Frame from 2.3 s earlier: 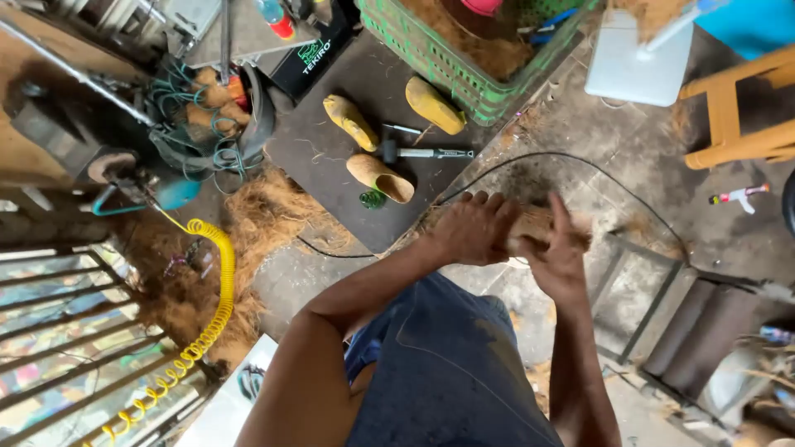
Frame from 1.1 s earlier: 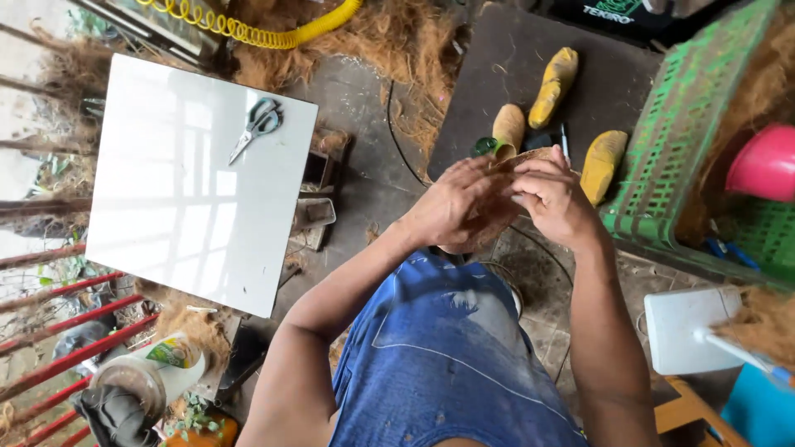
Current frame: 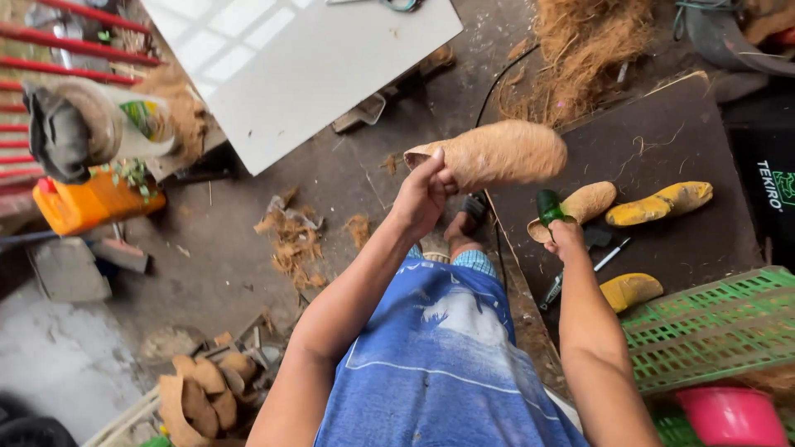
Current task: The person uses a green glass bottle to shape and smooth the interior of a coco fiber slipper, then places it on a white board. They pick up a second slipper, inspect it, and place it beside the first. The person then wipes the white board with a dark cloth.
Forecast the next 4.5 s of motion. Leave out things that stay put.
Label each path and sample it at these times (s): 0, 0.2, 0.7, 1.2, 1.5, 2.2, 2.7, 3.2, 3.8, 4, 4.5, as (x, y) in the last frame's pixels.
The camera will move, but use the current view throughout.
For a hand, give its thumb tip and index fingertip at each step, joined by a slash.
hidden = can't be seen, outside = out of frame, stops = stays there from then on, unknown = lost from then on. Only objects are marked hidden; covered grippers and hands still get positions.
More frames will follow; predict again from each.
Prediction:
coco fiber slipper: (491, 154) (465, 156) (308, 181) (260, 175) (140, 262) (166, 249) (161, 155) (159, 125) (181, 170) (210, 149) (120, 126)
green glass bottle: (549, 207) (549, 202) (426, 139) (250, 226) (149, 243) (155, 241) (191, 198) (196, 146) (184, 159) (159, 74) (105, 62)
left hand: (446, 151)/(447, 168) (396, 144)/(417, 183) (254, 191)/(293, 218) (226, 197)/(248, 173) (102, 252)/(155, 263) (181, 265)/(175, 248) (138, 225)/(148, 177) (145, 204)/(155, 144) (212, 153)/(199, 142) (237, 176)/(234, 152) (120, 156)/(101, 168)
right hand: (551, 222)/(552, 227) (553, 226)/(554, 229) (450, 194)/(468, 144) (305, 257)/(272, 211) (217, 271)/(156, 242) (231, 267)/(172, 261) (261, 199)/(209, 204) (275, 131)/(217, 142) (262, 138)/(196, 143) (230, 100)/(192, 70) (165, 120)/(144, 81)

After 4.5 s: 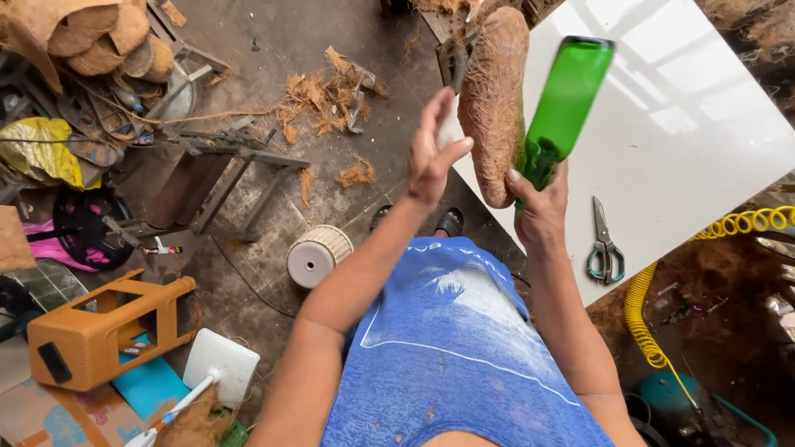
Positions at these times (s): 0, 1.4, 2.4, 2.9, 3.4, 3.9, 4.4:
coco fiber slipper: (493, 106) (511, 130) (526, 112) (528, 117) (530, 116) stops
green glass bottle: (563, 114) (667, 132) (527, 160) (522, 155) (519, 166) (526, 154) (534, 157)
left hand: (472, 143)/(447, 86) (492, 181)/(465, 115) (518, 98)/(521, 53) (526, 86)/(526, 64) (527, 87)/(531, 67) (529, 88)/(534, 69) (522, 78)/(523, 54)
right hand: (508, 171)/(541, 136) (613, 186)/(609, 173) (527, 192)/(530, 191) (513, 173)/(524, 181) (507, 193)/(520, 201) (518, 171)/(528, 180) (525, 175)/(538, 178)

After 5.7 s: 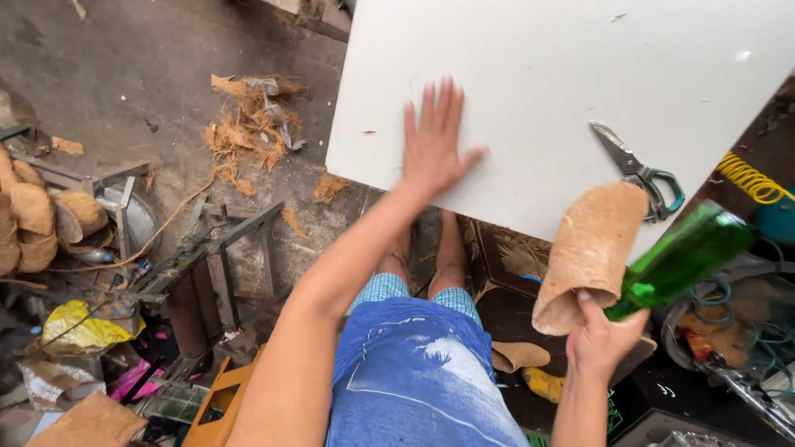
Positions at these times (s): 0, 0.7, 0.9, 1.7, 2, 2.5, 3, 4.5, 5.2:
coco fiber slipper: (590, 257) (588, 244) (539, 194) (434, 137) (404, 120) (465, 161) (510, 328) (474, 445) (487, 433)
green glass bottle: (681, 258) (675, 239) (621, 170) (532, 115) (572, 141) (593, 327) (540, 355) (536, 349) (536, 349)
left hand: (486, 148)/(458, 91) (390, 92)/(367, 42) (416, 106)/(405, 73) (401, 103)/(406, 92) (354, 104)/(358, 100) (409, 133)/(415, 116) (495, 291)/(520, 280) (407, 434)/(437, 414) (435, 419)/(455, 389)
right hand: (580, 290)/(628, 283) (588, 277)/(635, 264) (544, 233)/(585, 199) (541, 168)/(528, 163) (578, 197)/(584, 188) (578, 369)/(572, 368) (541, 372)/(550, 370) outside outside

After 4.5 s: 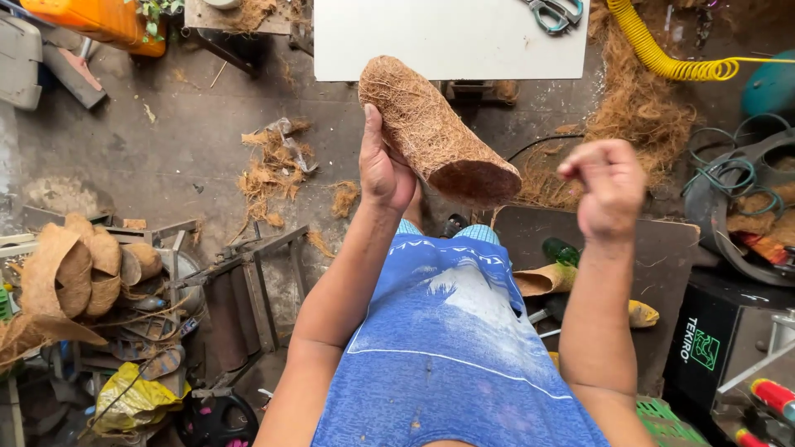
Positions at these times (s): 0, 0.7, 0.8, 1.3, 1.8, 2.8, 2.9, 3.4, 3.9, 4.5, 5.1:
coco fiber slipper: (435, 132) (453, 144) (450, 141) (452, 148) (449, 146) (441, 147) (438, 148) (433, 143) (421, 32) outside outside
left hand: (367, 109)/(389, 92) (394, 114)/(407, 95) (389, 113)/(402, 94) (403, 112)/(415, 96) (402, 113)/(407, 99) (371, 129)/(389, 106) (368, 131)/(381, 107) (378, 117)/(377, 91) outside outside outside
right hand: (585, 145)/(577, 156) (536, 173)/(529, 178) (556, 169)/(548, 176) (519, 191)/(513, 185) (538, 181)/(533, 186) (509, 201)/(547, 141) (541, 196)/(547, 153) (502, 171)/(502, 173) (498, 8)/(498, 21) outside outside

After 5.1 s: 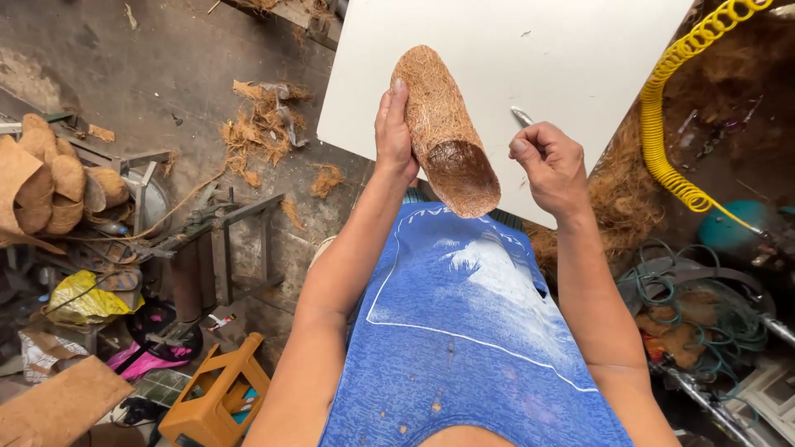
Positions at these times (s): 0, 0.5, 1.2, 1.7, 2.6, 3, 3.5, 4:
coco fiber slipper: (443, 130) (447, 127) (410, 110) (417, 110) (422, 110) (420, 129) (475, 147) (462, 190)
scissors with teal handles: (527, 123) (540, 147) (549, 176) (523, 178) (565, 160) (572, 177) (562, 166) (562, 166)
left hand: (404, 86)/(388, 90) (400, 92)/(399, 85) (356, 92)/(359, 64) (364, 92)/(352, 77) (360, 101)/(365, 86) (357, 112)/(371, 99) (428, 91)/(441, 87) (462, 118)/(462, 116)
right hand: (515, 140)/(514, 150) (550, 178)/(561, 160) (562, 207)/(561, 187) (540, 209)/(538, 183) (564, 181)/(566, 178) (563, 199)/(580, 193) (506, 178)/(521, 147) (480, 223)/(481, 217)

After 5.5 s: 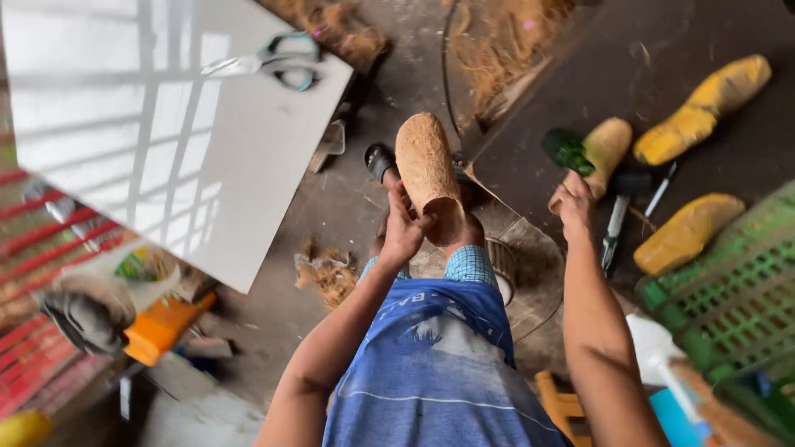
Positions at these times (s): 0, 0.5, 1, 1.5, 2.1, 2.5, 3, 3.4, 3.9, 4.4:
coco fiber slipper: (429, 176) (231, 227) (140, 207) (129, 202) (127, 207) (132, 205) (110, 215) (110, 215) (99, 253) (75, 302)
coco fiber slipper: (596, 161) (413, 231) (74, 194) (113, 165) (106, 173) (135, 158) (144, 153) stops
left hand: (433, 215)/(405, 178) (256, 254)/(232, 237) (166, 222)/(146, 224) (171, 232)/(134, 225) (170, 233)/(137, 228) (175, 230)/(141, 229) (150, 232)/(124, 239) (150, 234)/(123, 233) (122, 265)/(87, 273) (48, 343)/(90, 297)
right hand: (558, 182)/(573, 174) (439, 254)/(437, 245) (121, 208)/(120, 203) (142, 170)/(116, 158) (106, 197)/(113, 162) (144, 175)/(124, 156) (111, 184)/(73, 163) (118, 212)/(119, 209) (120, 242)/(126, 247) (78, 281)/(79, 286)

